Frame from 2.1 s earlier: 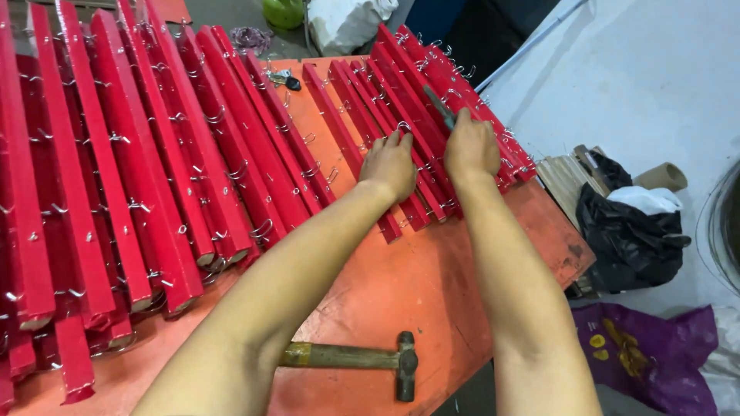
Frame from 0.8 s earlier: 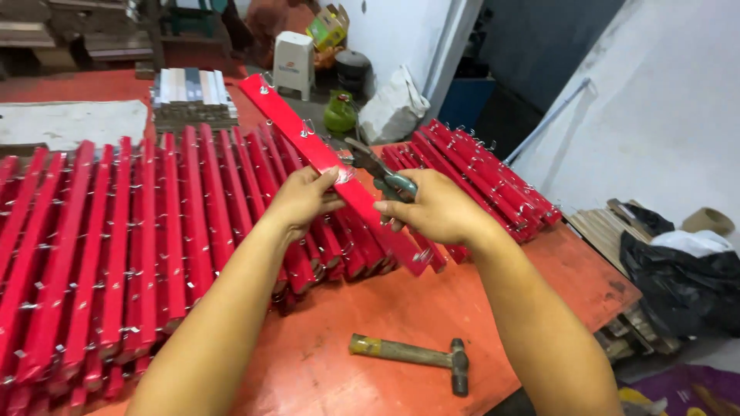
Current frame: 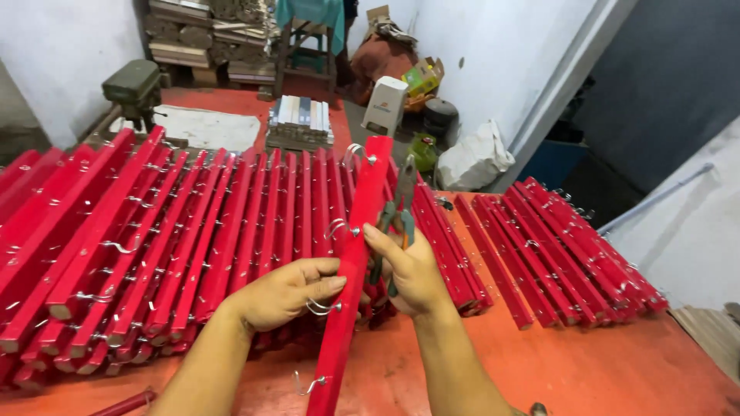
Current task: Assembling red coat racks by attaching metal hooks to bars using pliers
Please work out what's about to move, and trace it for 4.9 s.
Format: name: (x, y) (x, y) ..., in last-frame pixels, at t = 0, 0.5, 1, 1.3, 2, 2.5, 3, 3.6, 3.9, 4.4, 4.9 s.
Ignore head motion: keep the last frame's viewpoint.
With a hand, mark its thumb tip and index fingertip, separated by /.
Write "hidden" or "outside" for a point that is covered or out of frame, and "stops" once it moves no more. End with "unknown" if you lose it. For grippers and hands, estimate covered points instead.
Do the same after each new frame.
red wooden bar with metal hooks: (350, 277) (350, 275) (352, 266) (347, 283) (325, 344) (318, 387) (320, 383) (318, 383) (320, 384) (317, 384) (328, 384)
pliers with teal and orange handles: (399, 214) (395, 227) (402, 229) (401, 233) (358, 282) (343, 302) (341, 303) (371, 293) (371, 290) (358, 318) (352, 337)
left hand: (351, 280)/(366, 281) (297, 223)/(312, 204) (312, 194)/(331, 171) (297, 198)/(323, 162) (296, 230)/(329, 232) (302, 255)/(314, 254) (323, 268)/(324, 254) (327, 298)/(325, 267) (327, 300)/(323, 270) (323, 300)/(320, 270) (337, 287)/(326, 256)
right hand: (365, 227)/(369, 221) (350, 261)/(369, 240) (349, 274)/(372, 245) (344, 283)/(367, 251) (319, 330)/(334, 305) (309, 333)/(323, 318) (316, 341)/(327, 323) (377, 290)/(373, 304) (378, 293)/(369, 302) (361, 294)/(361, 341) (350, 342)/(345, 361)

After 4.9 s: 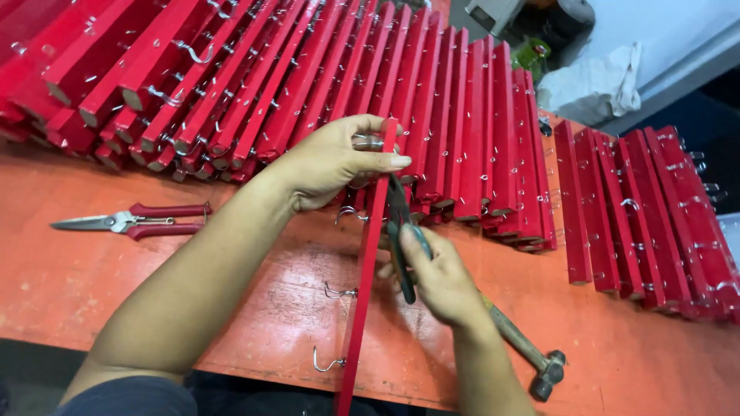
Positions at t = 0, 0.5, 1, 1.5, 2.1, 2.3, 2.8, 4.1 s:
red wooden bar with metal hooks: (368, 263) (388, 266) (394, 276) (375, 279) (338, 258) (321, 254) (320, 263) (346, 256)
pliers with teal and orange handles: (402, 229) (413, 237) (417, 242) (407, 251) (373, 241) (360, 234) (354, 235) (379, 230)
left hand: (409, 169)/(404, 131) (379, 211)/(382, 207) (387, 226)/(387, 223) (368, 223)/(375, 231) (314, 193)/(328, 183) (290, 175)/(323, 179) (303, 172)/(338, 186) (378, 237)/(378, 206)
right hand: (399, 233)/(388, 249) (381, 268)/(387, 240) (386, 271)/(388, 246) (377, 277)/(384, 256) (335, 258)/(348, 240) (326, 256)/(338, 239) (318, 265)/(332, 246) (341, 263)/(354, 243)

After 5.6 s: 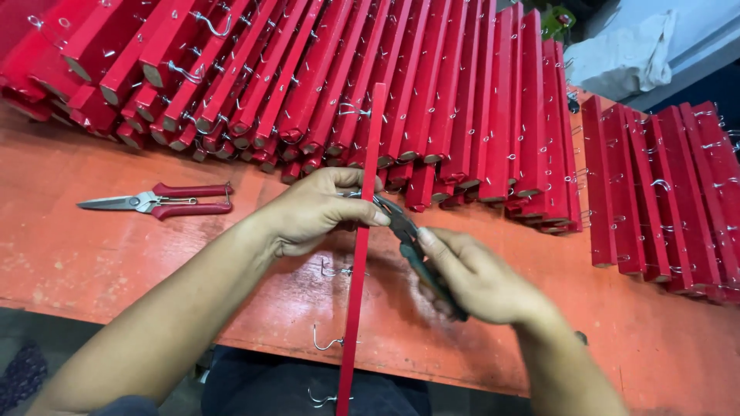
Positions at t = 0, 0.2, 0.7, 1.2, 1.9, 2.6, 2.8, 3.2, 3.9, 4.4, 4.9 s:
red wooden bar with metal hooks: (362, 243) (362, 246) (371, 232) (444, 179) (442, 169) (381, 205) (388, 208) (386, 211) (365, 212) (377, 219) (359, 218)
pliers with teal and orange handles: (414, 246) (395, 256) (388, 257) (448, 223) (450, 209) (404, 236) (411, 239) (410, 241) (428, 283) (426, 290) (389, 305)
left hand: (386, 217)/(387, 192) (385, 220)/(382, 196) (395, 195)/(399, 179) (400, 225)/(390, 220) (409, 210)/(401, 215) (385, 264)/(395, 230) (388, 269)/(399, 232) (392, 275)/(397, 234) (382, 276)/(377, 243) (391, 283)/(388, 250) (372, 275)/(369, 244)
right hand: (421, 234)/(409, 269) (407, 246)/(391, 275) (367, 289)/(371, 270) (405, 258)/(412, 225) (399, 234)/(411, 213) (367, 283)/(374, 247) (369, 285)/(379, 249) (366, 290)/(377, 250) (435, 290)/(434, 312) (437, 297)/(441, 323) (397, 298)/(380, 324)

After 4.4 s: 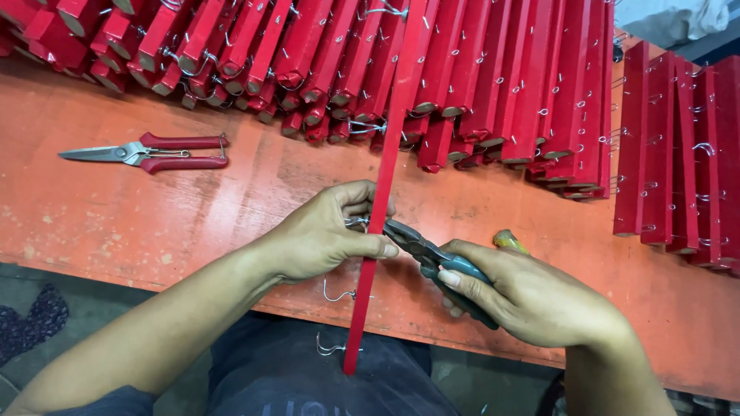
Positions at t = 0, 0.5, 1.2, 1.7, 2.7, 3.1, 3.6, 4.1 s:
red wooden bar with metal hooks: (385, 183) (365, 180) (409, 177) (439, 190) (456, 171) (421, 193) (393, 199) (381, 208)
pliers with teal and orange handles: (436, 262) (395, 276) (450, 219) (490, 196) (489, 173) (455, 172) (429, 177) (415, 184)
left hand: (398, 253)/(396, 217) (378, 243)/(375, 209) (427, 195)/(437, 162) (409, 198)/(436, 164) (403, 236)/(421, 217) (399, 128)/(420, 107) (367, 99)/(380, 55) (392, 51)/(405, 27)
right hand: (448, 271)/(450, 296) (404, 269)/(385, 294) (432, 261)/(426, 227) (489, 228)/(453, 190) (484, 148)/(464, 148) (433, 165)/(427, 172) (406, 173)/(398, 171) (394, 188)/(387, 185)

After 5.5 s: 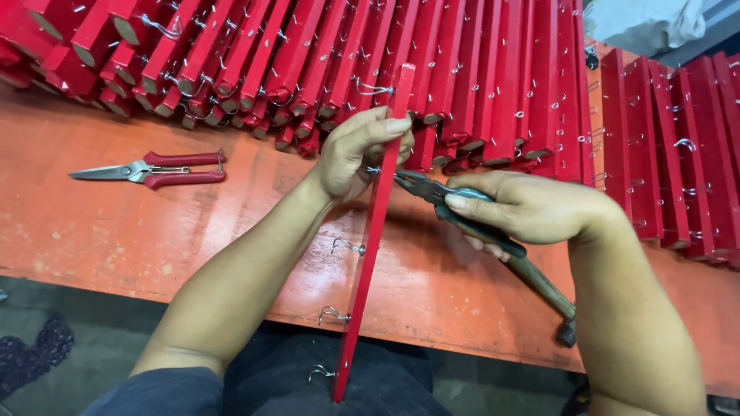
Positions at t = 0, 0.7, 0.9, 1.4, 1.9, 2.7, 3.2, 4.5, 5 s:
red wooden bar with metal hooks: (375, 231) (370, 229) (371, 219) (383, 220) (379, 223) (380, 247) (381, 248) (361, 243) (396, 202)
pliers with teal and orange handles: (451, 203) (399, 230) (402, 210) (409, 221) (406, 219) (477, 160) (480, 152) (401, 195) (436, 179)
left hand: (401, 129)/(408, 133) (395, 118)/(398, 128) (404, 92)/(398, 85) outside outside/(432, 49) (450, 41)/(423, 81) (442, 50)/(414, 82) (405, 13)/(404, 70) (415, 78)/(400, 37)
right hand: (452, 202)/(445, 226) (401, 225)/(381, 249) (382, 239)/(381, 228) (379, 252)/(377, 229) (376, 250)/(376, 230) (486, 166)/(462, 181) (494, 154)/(472, 174) (393, 204)/(386, 219) (408, 184)/(410, 175)

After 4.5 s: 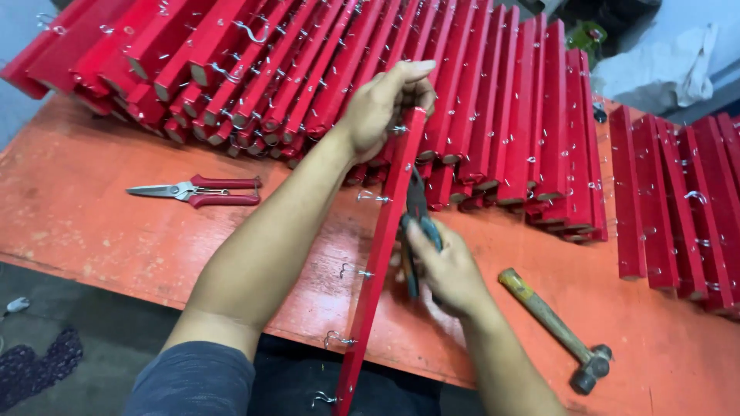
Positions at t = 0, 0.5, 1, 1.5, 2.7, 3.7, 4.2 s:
red wooden bar with metal hooks: (379, 260) (412, 226) (430, 178) (408, 117) (339, 35) outside (262, 6)
pliers with teal and orange handles: (417, 220) (451, 207) (472, 176) (574, 183) (385, 134) (440, 160) (446, 163)
left hand: (430, 65)/(427, 110) (436, 116)/(424, 83) (419, 204)/(424, 159) (384, 116)/(407, 102) (347, 11)/(332, 1) outside outside
right hand: (410, 227)/(403, 242) (425, 210)/(426, 203) (452, 156)/(450, 162) (618, 167)/(559, 176) (348, 126)/(359, 126) (408, 167)/(409, 157) (418, 172)/(418, 163)

